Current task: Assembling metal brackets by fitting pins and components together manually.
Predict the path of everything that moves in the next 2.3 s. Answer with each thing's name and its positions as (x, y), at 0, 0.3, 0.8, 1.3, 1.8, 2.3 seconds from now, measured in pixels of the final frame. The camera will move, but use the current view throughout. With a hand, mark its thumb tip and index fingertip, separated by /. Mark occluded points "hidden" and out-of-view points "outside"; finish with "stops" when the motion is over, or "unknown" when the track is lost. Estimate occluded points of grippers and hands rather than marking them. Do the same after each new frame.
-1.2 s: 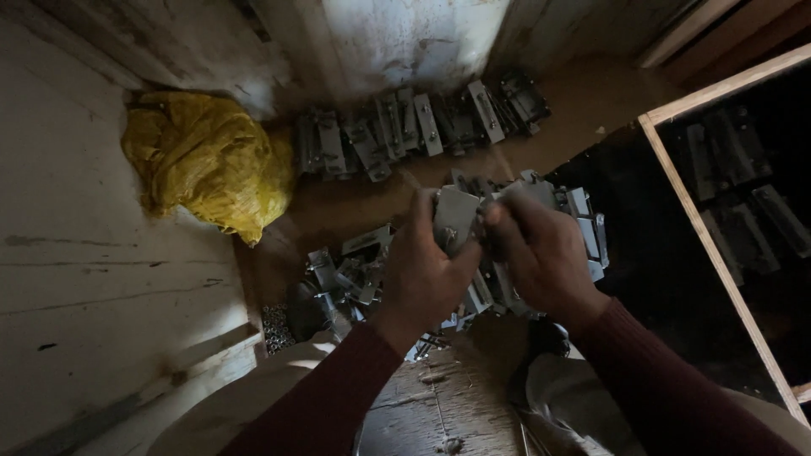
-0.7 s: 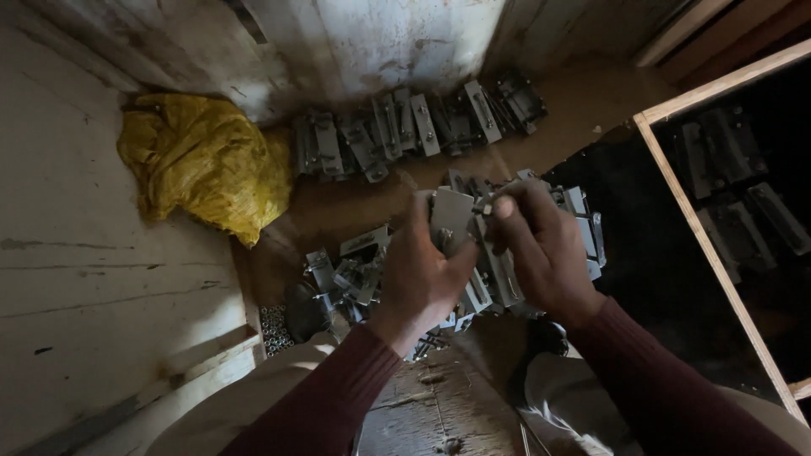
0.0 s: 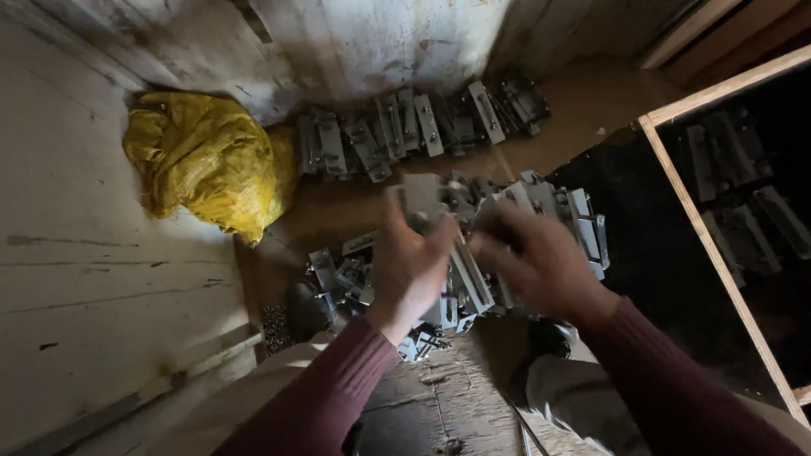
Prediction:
grey metal bracket with pins: (427, 220) (398, 233) stops
left hand: (450, 226)/(422, 191) (426, 205)/(373, 190) (426, 201)/(384, 186) (416, 194)/(386, 184) (415, 187)/(392, 181) (421, 191)/(405, 185)
right hand: (469, 246)/(473, 239) (450, 277)/(456, 278) (443, 269)/(449, 266) (443, 274)/(454, 273) (442, 290)/(449, 260) (447, 279)/(455, 270)

